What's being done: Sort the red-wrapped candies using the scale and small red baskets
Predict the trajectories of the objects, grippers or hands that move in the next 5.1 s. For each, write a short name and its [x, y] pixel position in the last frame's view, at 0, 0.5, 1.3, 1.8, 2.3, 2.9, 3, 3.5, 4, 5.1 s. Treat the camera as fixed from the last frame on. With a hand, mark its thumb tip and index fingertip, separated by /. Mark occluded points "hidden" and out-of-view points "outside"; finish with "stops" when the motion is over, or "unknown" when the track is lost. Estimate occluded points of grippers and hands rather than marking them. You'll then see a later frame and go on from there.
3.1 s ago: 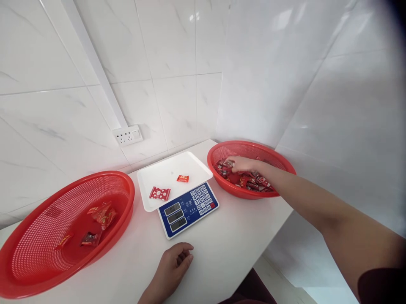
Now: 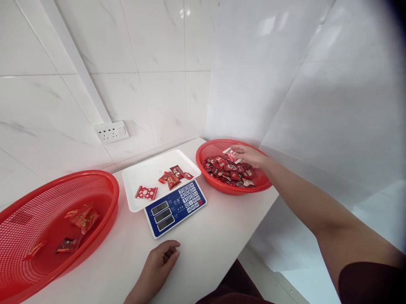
red and white candy packet: hidden hidden [236, 166] [218, 190] [191, 246] [190, 236] [191, 221] [146, 179] stops
small red candy: hidden hidden hidden [210, 192] [169, 244] [158, 191] [160, 198] [151, 240] [166, 246] [185, 251]
left hand: [178, 251]/[180, 247] [178, 251]/[180, 248] [178, 252]/[180, 248] [179, 249]/[181, 244] [174, 244]/[173, 235] [163, 191]/[163, 187] [166, 197]/[165, 192] [155, 239]/[154, 233] [170, 248]/[169, 241] [186, 258]/[180, 234]
right hand: [232, 157]/[229, 148] [247, 183]/[238, 176] [240, 175]/[236, 172] [211, 203]/[210, 193] [187, 263]/[181, 248] [189, 244]/[183, 236] [190, 223]/[184, 215] [180, 185]/[178, 171] [169, 205]/[160, 193] [182, 242]/[188, 248]

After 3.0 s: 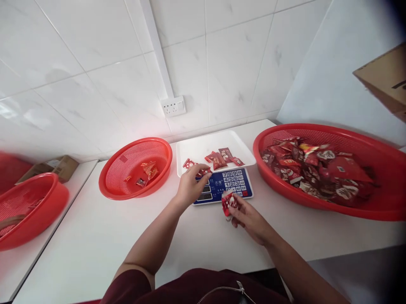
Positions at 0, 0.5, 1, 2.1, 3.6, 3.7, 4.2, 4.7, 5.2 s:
red plastic basket with a few orange candies: [136, 168] [136, 168] [136, 168] [136, 168] [136, 168] [136, 168] [136, 168] [128, 160] [110, 165]
red and white candy packet: [230, 203] [194, 152] stops
small red candy: [203, 172] [190, 202] [201, 212] [217, 225] [203, 165] stops
left hand: [209, 173]/[209, 168] [193, 203]/[193, 198] [204, 215]/[204, 209] [217, 230]/[216, 209] [217, 225]/[220, 226] [217, 225]/[220, 226] [194, 207]/[196, 199] [136, 185]/[126, 178] [111, 188]/[102, 188]
right hand: [228, 204]/[223, 195] [225, 166]/[227, 151] [210, 181]/[204, 168] [216, 216]/[220, 223] [215, 218]/[215, 223] stops

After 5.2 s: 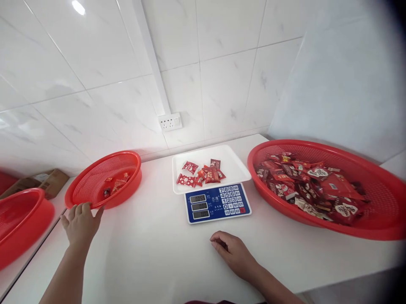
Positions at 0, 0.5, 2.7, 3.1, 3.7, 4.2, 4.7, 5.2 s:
red plastic basket with a few orange candies: [103, 181] [99, 182] [58, 201] stops
red perforated plastic basket: [22, 226] [22, 226] hidden hidden [125, 228] [127, 208] [133, 197] [133, 197]
left hand: [102, 206]/[92, 205] [109, 202]/[102, 196] unknown

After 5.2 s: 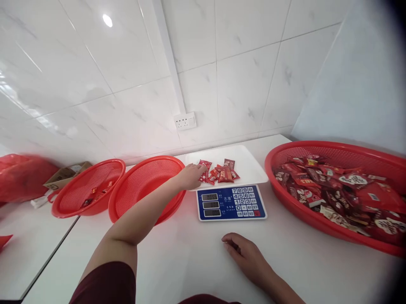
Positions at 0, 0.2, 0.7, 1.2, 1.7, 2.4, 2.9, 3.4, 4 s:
red plastic basket with a few orange candies: [89, 187] [89, 187] [89, 187] [86, 191] [75, 197] [55, 209] stops
red candy packet with white dots: [204, 177] [187, 162] [167, 177] [148, 192] stops
bunch of dark red candy packets: [226, 172] [226, 172] [226, 172] [226, 172] [226, 172] [226, 172] [222, 173] [183, 157] [145, 203]
red and white candy packet: [205, 165] [205, 165] [207, 163] [153, 181] stops
left hand: [197, 180]/[206, 172] [183, 168]/[190, 159] [203, 167]/[208, 162] [127, 178]/[119, 172] unknown
right hand: [226, 244]/[222, 245] [226, 244]/[222, 246] [226, 244]/[222, 245] [224, 246]/[221, 248] [224, 244]/[222, 247] [226, 201]/[224, 198] [218, 177]/[220, 167] [171, 164]/[175, 148] [200, 169]/[207, 160]

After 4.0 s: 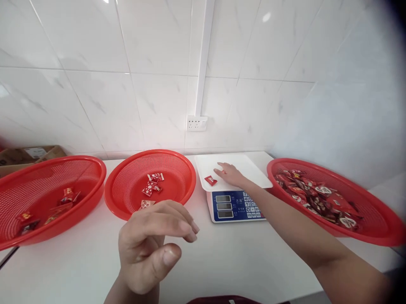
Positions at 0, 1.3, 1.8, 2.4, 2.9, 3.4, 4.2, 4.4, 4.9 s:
bunch of bright red candy packets: hidden hidden hidden hidden [349, 183] [328, 181] [246, 163] [247, 162] [241, 170]
right hand: [214, 170]/[217, 163] [218, 162]/[217, 149] [310, 211]/[300, 200] [323, 208]/[322, 186] [336, 190]/[335, 173] [321, 184]/[321, 171] [242, 161]/[247, 149] [243, 157]/[248, 146] [244, 173]/[244, 156]

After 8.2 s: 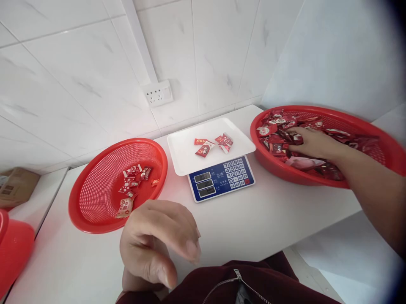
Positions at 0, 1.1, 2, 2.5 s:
bunch of maroon candy packets: [294, 137] [313, 110] [213, 153] [213, 153]
right hand: [286, 146]/[285, 131] [293, 118]/[294, 109] [226, 137]/[221, 120] [281, 152]/[281, 141]

